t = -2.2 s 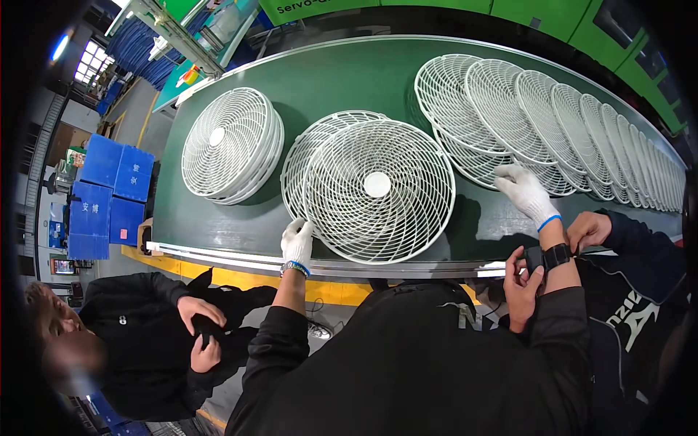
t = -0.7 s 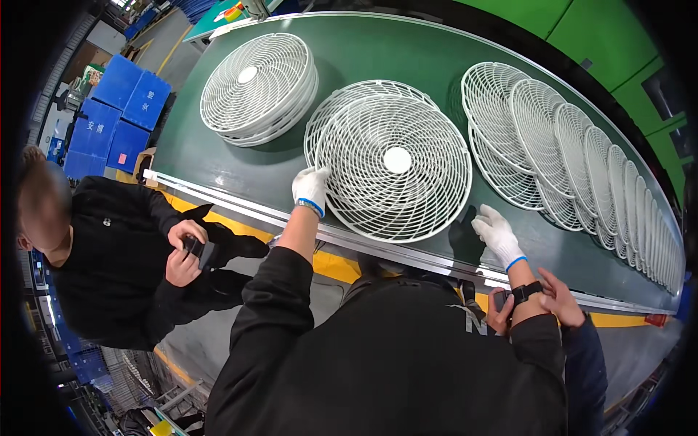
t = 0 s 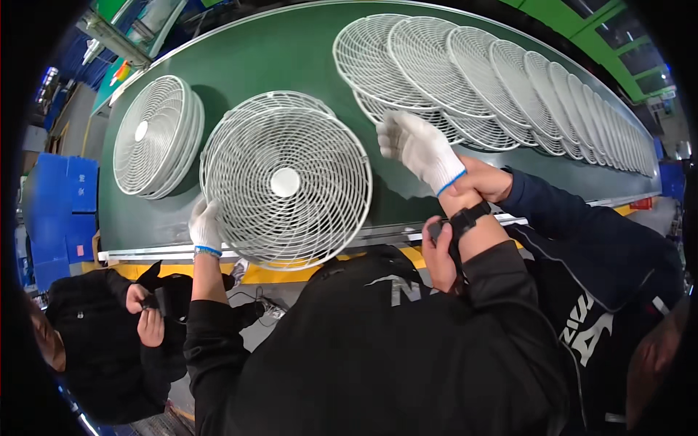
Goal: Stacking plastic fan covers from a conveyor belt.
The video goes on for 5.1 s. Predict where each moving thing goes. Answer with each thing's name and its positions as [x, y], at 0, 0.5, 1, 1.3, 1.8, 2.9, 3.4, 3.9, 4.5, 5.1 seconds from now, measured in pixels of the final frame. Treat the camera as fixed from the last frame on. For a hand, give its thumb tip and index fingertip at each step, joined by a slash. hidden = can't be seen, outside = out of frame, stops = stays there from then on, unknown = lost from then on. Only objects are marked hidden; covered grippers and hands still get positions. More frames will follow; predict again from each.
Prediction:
white domed fan cover: [285, 183] [295, 187] [278, 174] [294, 174] [319, 174] [440, 124] [432, 128] [432, 116] [370, 131] [418, 100]
white fan cover with rim tabs: [270, 147] [270, 147] [270, 147] [270, 147] [263, 160] [264, 172] [267, 172] [288, 154] [318, 161] [305, 160]
left hand: [216, 200]/[219, 190] [231, 211]/[234, 207] [203, 203]/[211, 193] [218, 200]/[229, 192] [225, 206]/[217, 205] [248, 164]/[233, 151] [332, 209]/[321, 167] [294, 226]/[304, 196] [318, 207]/[322, 187] [338, 236]/[333, 212]
right hand: [414, 126]/[399, 131] [465, 97]/[450, 95] [407, 129]/[401, 129] [372, 165]/[384, 140] [403, 160]/[404, 138] [511, 174]/[507, 163] [505, 176]/[502, 163] [501, 169]/[497, 154] [467, 160]/[459, 145] [494, 149]/[489, 133]

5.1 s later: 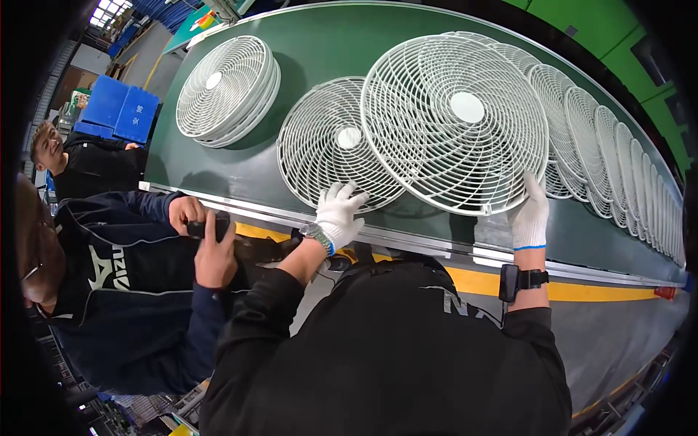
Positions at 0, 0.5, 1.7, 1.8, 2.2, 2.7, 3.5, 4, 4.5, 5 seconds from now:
white domed fan cover: [466, 109] [455, 115] [444, 117] [445, 116] [448, 118] [453, 120] [449, 114] [461, 115] [457, 121] [458, 123]
left hand: [360, 216]/[362, 192] [351, 218]/[349, 208] [295, 169]/[294, 161] [291, 161]/[288, 156] [293, 134]/[279, 129] [296, 114]/[298, 118] [316, 121]/[315, 126] [277, 182]/[274, 165] [243, 196]/[253, 169] [266, 159]/[260, 145]
right hand: [529, 173]/[528, 157] [525, 164]/[517, 154] [520, 160]/[511, 150] [521, 161]/[511, 151] [524, 168]/[517, 159] [525, 169]/[518, 160] [521, 165]/[524, 150] [522, 172]/[526, 158] [521, 174]/[524, 160] [520, 177]/[522, 163]

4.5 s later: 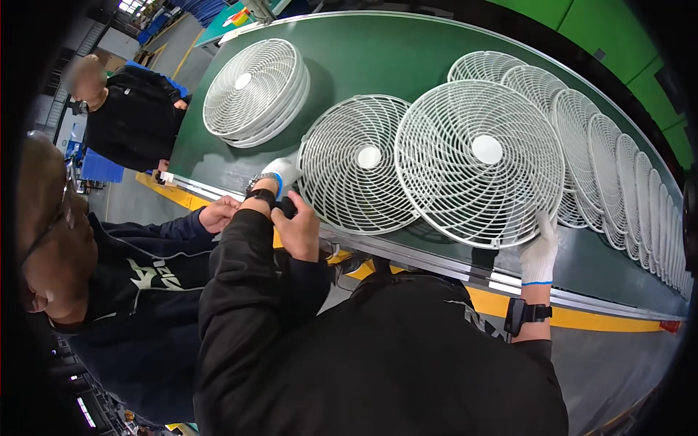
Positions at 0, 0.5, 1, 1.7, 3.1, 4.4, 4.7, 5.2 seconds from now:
left hand: [270, 211]/[282, 185] [294, 173]/[288, 159] [333, 154]/[329, 151] [334, 158]/[330, 155] [314, 185]/[321, 186] [347, 154]/[352, 154] [339, 155]/[344, 150] [321, 151]/[328, 151]

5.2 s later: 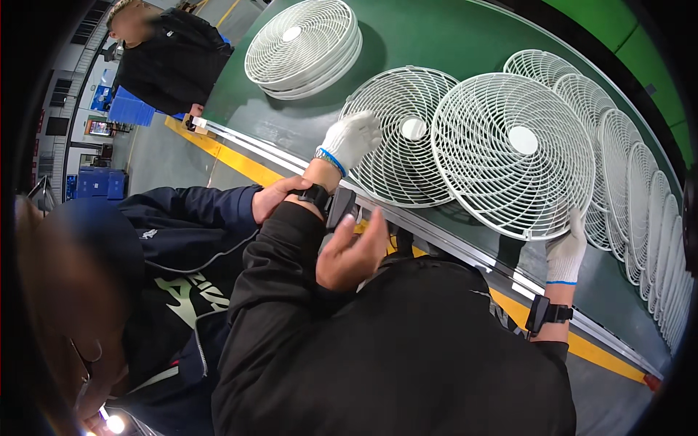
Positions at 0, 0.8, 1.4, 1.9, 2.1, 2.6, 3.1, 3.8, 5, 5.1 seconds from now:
white domed fan cover: [522, 141] [535, 145] [516, 140] [440, 122] [435, 115] [418, 132] [421, 112] [421, 131] stops
white fan cover with rim tabs: [413, 130] [412, 129] [440, 156] [421, 158] [421, 158] [421, 158] [421, 158] [421, 158] [399, 140] [398, 141]
left hand: [364, 115]/[370, 117] [365, 160]/[342, 137] [377, 151]/[371, 120] [373, 173]/[379, 162] [371, 170]/[374, 162] [352, 166]/[357, 159] [347, 144]/[354, 134] [349, 160]/[354, 153] [350, 160]/[348, 151] [351, 159]/[347, 148]
right hand: [574, 209]/[573, 194] [578, 222]/[581, 208] [557, 229]/[570, 207] [505, 192]/[517, 168] [499, 180]/[504, 164] [465, 192]/[476, 185] [480, 179]/[486, 166] stops

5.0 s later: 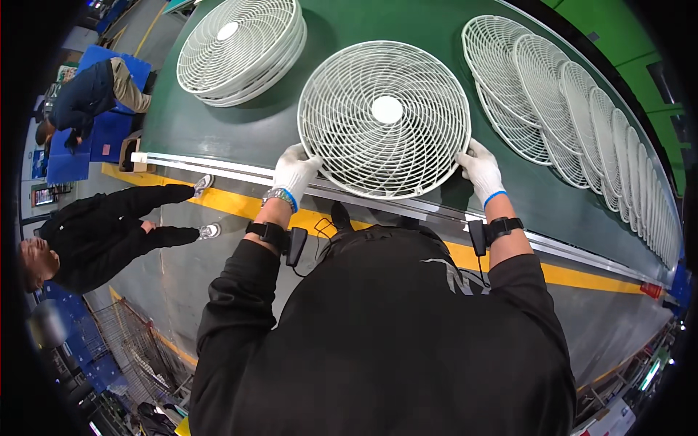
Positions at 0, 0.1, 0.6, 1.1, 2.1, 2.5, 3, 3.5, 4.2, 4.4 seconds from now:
white domed fan cover: [386, 110] [386, 111] [389, 109] [391, 110] [392, 112] [393, 110] [386, 85] [397, 97] [390, 94] [385, 93]
white fan cover with rim tabs: [385, 123] [384, 125] [392, 118] [397, 119] [386, 116] [387, 116] [383, 88] [419, 5] outside outside
left hand: [318, 159]/[311, 149] [319, 156]/[310, 146] [318, 151]/[315, 151] [315, 146]/[312, 147] [318, 150]/[310, 148] [324, 140]/[317, 139] [304, 119]/[312, 116] [266, 75]/[269, 40] [303, 76]/[307, 48] [309, 77]/[310, 47]
right hand: [458, 156]/[458, 140] [458, 155]/[460, 139] [462, 140]/[469, 132] [468, 132]/[473, 132] [470, 129]/[475, 136] [468, 129]/[472, 129] [482, 117]/[477, 121] [511, 126]/[523, 95] [500, 74]/[505, 52] [496, 65]/[502, 38]

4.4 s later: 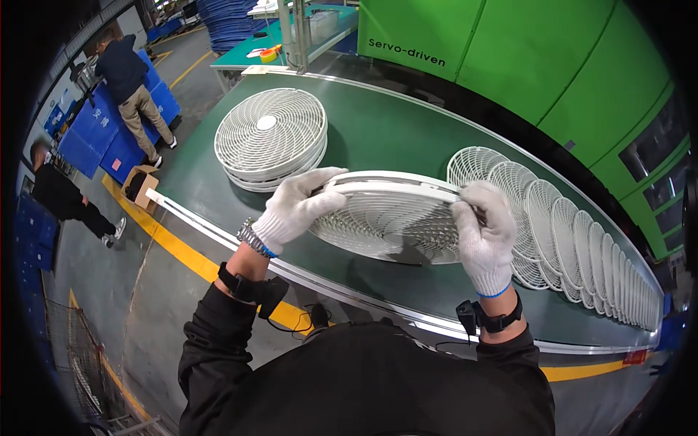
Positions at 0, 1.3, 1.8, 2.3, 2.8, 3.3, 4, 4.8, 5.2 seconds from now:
white domed fan cover: [387, 221] [405, 245] [444, 257] [390, 187] [271, 116] [270, 115] [278, 118] stops
white fan cover with rim tabs: [390, 180] [410, 208] [441, 246] [387, 199] [275, 133] [272, 132] [280, 129] stops
left hand: [342, 200]/[343, 175] [348, 234]/[347, 211] [373, 236]/[375, 228] [312, 190]/[318, 191] [223, 143]/[232, 142] [229, 141]/[231, 140] [292, 158]/[297, 150] [291, 165]/[295, 135] [289, 167]/[294, 135]
right hand: [458, 208]/[463, 191] [504, 246]/[510, 219] [515, 258]/[513, 244] [453, 232]/[448, 223] [445, 333]/[445, 331] [409, 347]/[414, 343] [401, 352]/[406, 350] [397, 362]/[400, 360] [395, 365]/[398, 363]

